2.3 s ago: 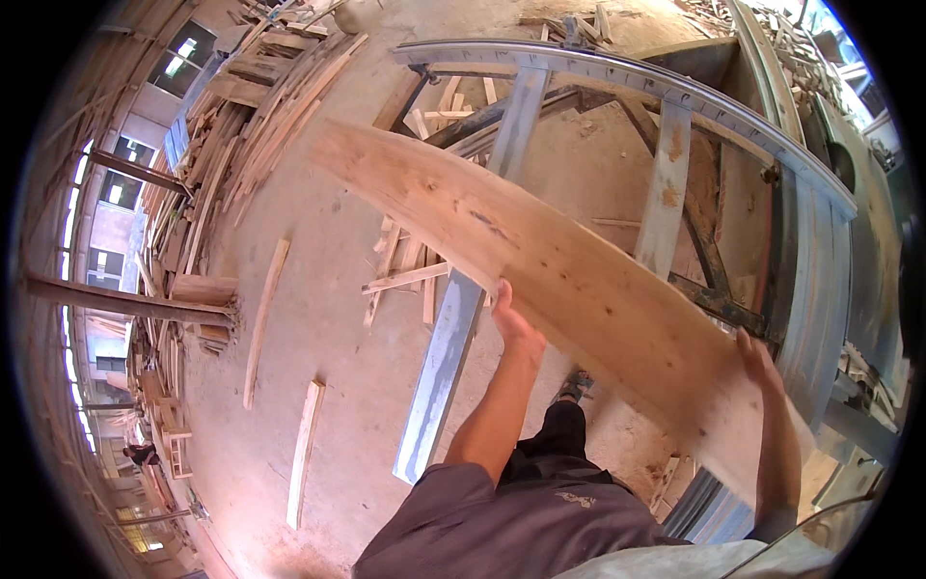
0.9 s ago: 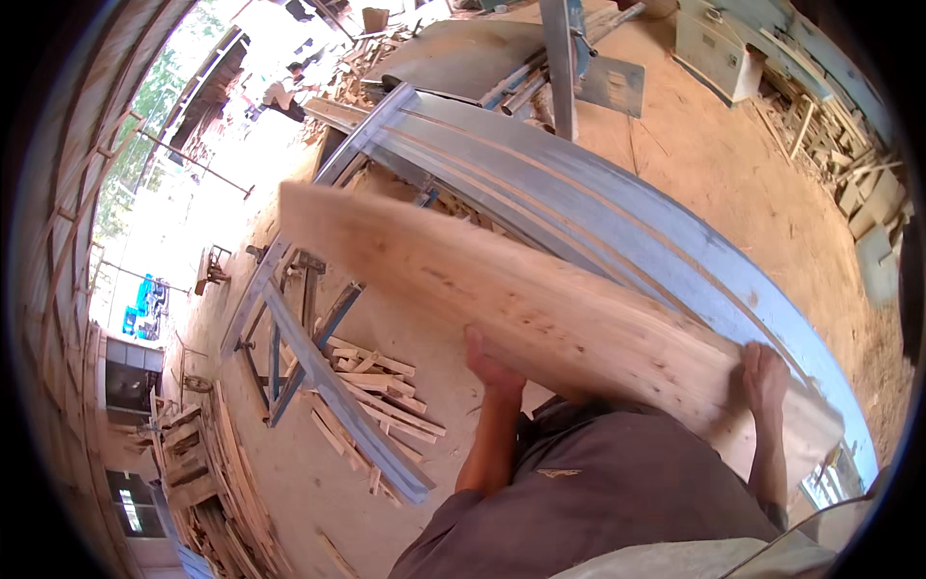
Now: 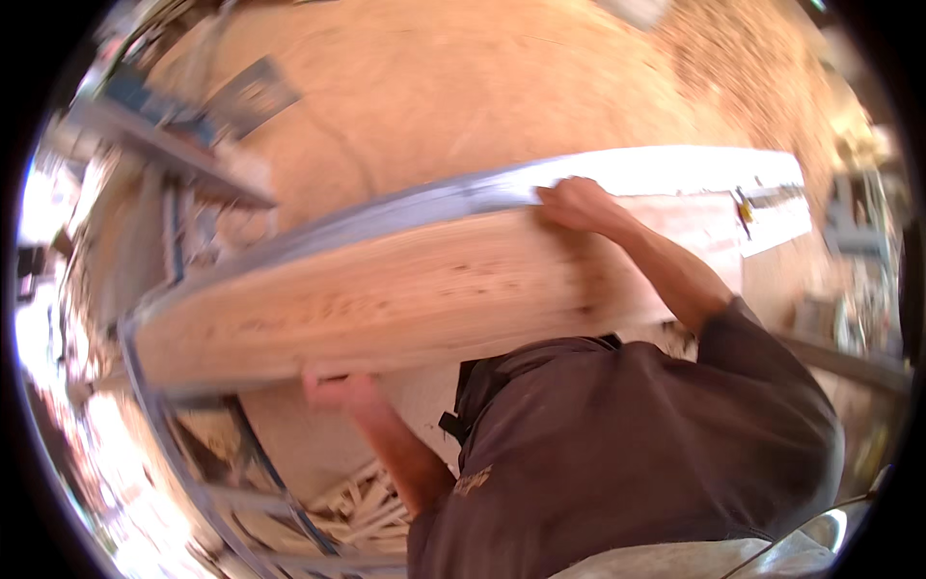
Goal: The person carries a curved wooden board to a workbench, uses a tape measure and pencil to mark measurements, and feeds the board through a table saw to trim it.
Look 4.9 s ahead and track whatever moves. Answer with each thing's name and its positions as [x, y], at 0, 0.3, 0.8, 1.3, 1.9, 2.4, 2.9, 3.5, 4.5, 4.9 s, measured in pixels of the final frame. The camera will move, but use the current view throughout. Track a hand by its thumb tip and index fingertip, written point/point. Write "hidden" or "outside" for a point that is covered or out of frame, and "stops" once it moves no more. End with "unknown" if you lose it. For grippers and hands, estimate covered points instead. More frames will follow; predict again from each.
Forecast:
long wooden board: [420, 294] [444, 270] [395, 271] [383, 267] [428, 254] [424, 256] [412, 251] [393, 255] stops
left hand: [309, 365]/[312, 344] [296, 362]/[290, 355] [436, 305]/[401, 332] [459, 294]/[424, 326] [486, 288]/[449, 318] [467, 291]/[430, 319] [460, 288]/[423, 302] [460, 285]/[427, 308] [462, 278]/[427, 303] [461, 274]/[427, 298]
right hand: [543, 205]/[555, 203] [490, 174]/[498, 180] [647, 172]/[640, 163] [634, 156]/[628, 155] [653, 161]/[645, 161] [641, 162]/[632, 159] [637, 156]/[627, 156] [600, 160]/[591, 161] stops

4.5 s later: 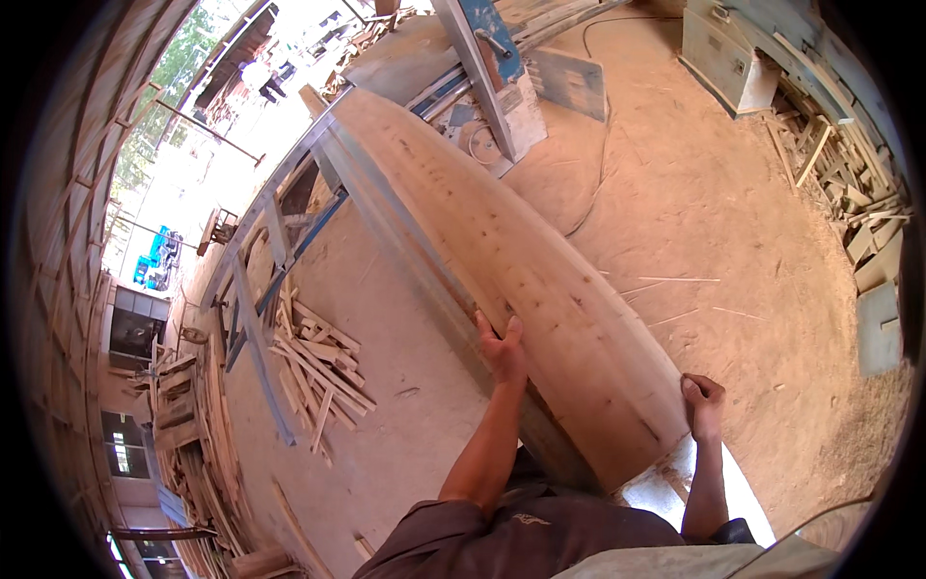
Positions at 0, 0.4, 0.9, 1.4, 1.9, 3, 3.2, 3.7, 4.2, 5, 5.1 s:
long wooden board: [503, 261] [504, 257] [503, 251] [527, 281] [536, 310] [489, 218] [484, 220] [466, 217] [469, 212] stops
metal sliding saw table: [434, 289] [434, 289] [434, 289] [434, 289] [434, 289] [434, 289] [432, 259] [425, 258] stops
left hand: [516, 318]/[486, 305] [518, 316]/[490, 302] [517, 317]/[489, 302] [499, 301]/[470, 291] [487, 283]/[472, 272] [503, 244]/[489, 225] [504, 245]/[488, 225] [497, 243]/[481, 222] [493, 237]/[476, 217] [482, 222]/[466, 204] [479, 220]/[463, 203]
right hand: [687, 382]/[684, 378] [690, 378]/[686, 375] [689, 383]/[686, 379] [681, 380]/[676, 383] [715, 384]/[706, 379] [613, 389]/[615, 370] [608, 391]/[608, 369] [598, 392]/[600, 360] [585, 389]/[596, 346] [574, 372]/[585, 333] [571, 370]/[581, 331]

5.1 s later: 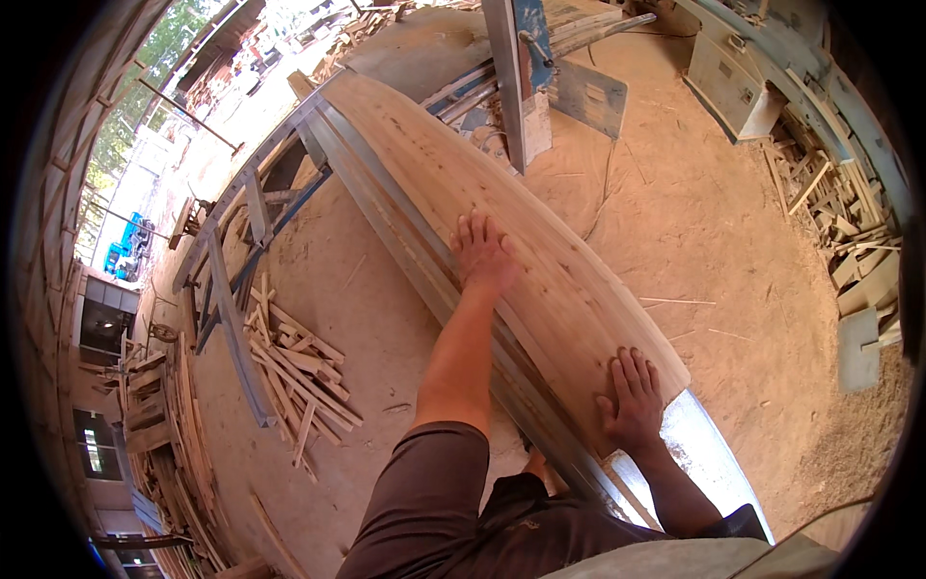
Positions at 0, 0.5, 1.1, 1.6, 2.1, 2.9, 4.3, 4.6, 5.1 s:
long wooden board: [499, 224] [488, 216] [474, 204] [470, 201] [465, 200] [464, 192] [456, 178] [454, 179] [449, 173]
metal sliding saw table: [434, 268] [425, 259] [414, 250] [411, 248] [405, 247] [406, 239] [390, 210] [388, 203] [384, 203]
left hand: [506, 239]/[487, 217] [494, 226]/[476, 205] [487, 218]/[470, 198] [487, 215]/[470, 195] [484, 212]/[466, 192] [480, 204]/[462, 185] [457, 186]/[437, 174] [453, 186]/[434, 174] [449, 179]/[431, 167]
right hand: [605, 399]/[619, 362] [592, 382]/[604, 344] [585, 373]/[596, 335] [587, 370]/[596, 332] [585, 366]/[592, 330] [579, 357]/[586, 318] [573, 354]/[580, 316] [569, 350]/[575, 313] [564, 338]/[570, 300]

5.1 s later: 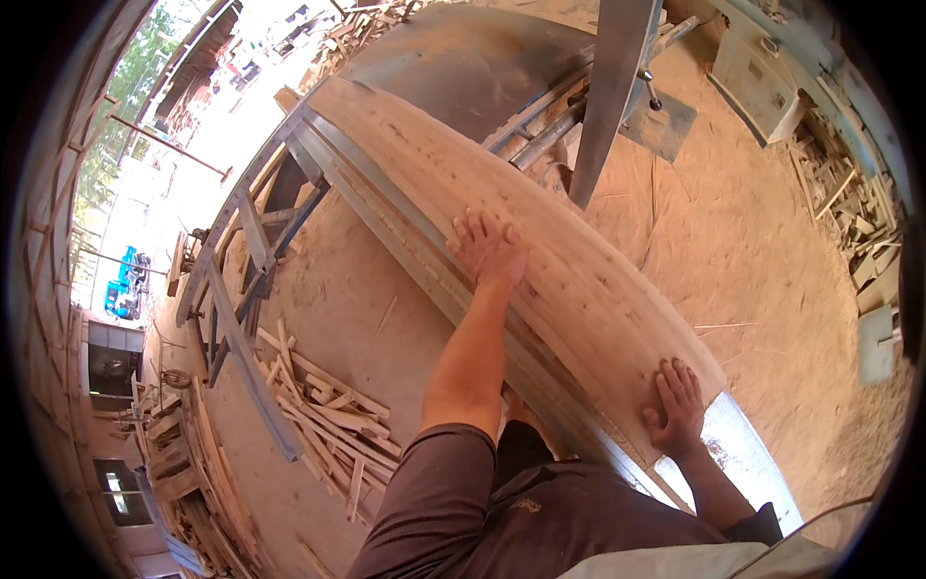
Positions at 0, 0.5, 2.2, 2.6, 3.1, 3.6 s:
long wooden board: [515, 229] [510, 222] [485, 200] [476, 193] [462, 188] [459, 180]
metal sliding saw table: [437, 271] [433, 265] [415, 244] [406, 240] [399, 237] [398, 223]
right hand: [653, 412]/[662, 377] [648, 404]/[656, 368] [618, 368]/[625, 331] [609, 358]/[615, 319] stops

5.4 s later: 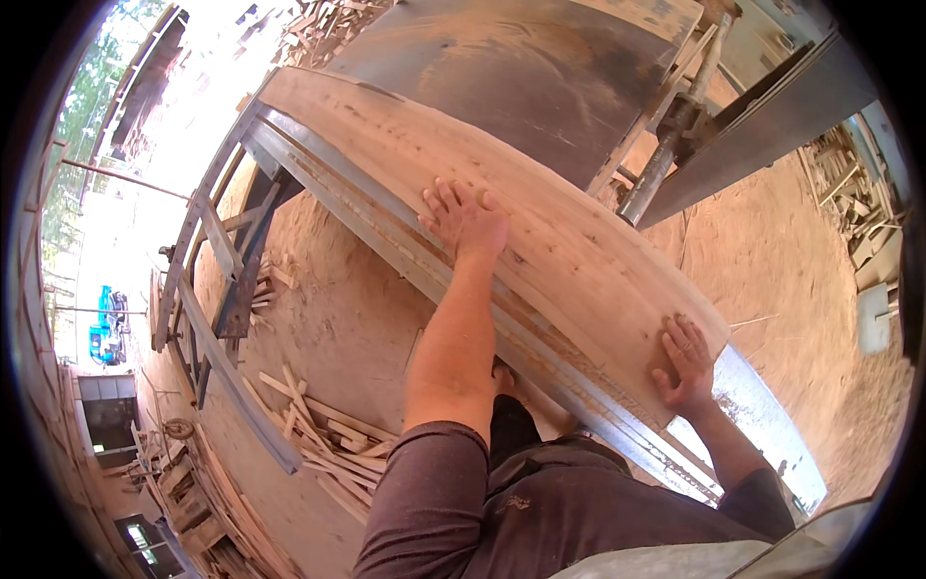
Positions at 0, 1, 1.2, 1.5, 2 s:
long wooden board: [499, 200] [472, 184] [470, 184] [455, 175] [443, 170]
metal sliding saw table: [417, 258] [394, 238] [391, 237] [380, 227] [368, 218]
left hand: [485, 197]/[452, 183] [450, 175]/[419, 164] [444, 172]/[413, 160] [432, 166]/[404, 156] unknown
right hand: [663, 372]/[668, 338] [633, 347]/[635, 310] unknown

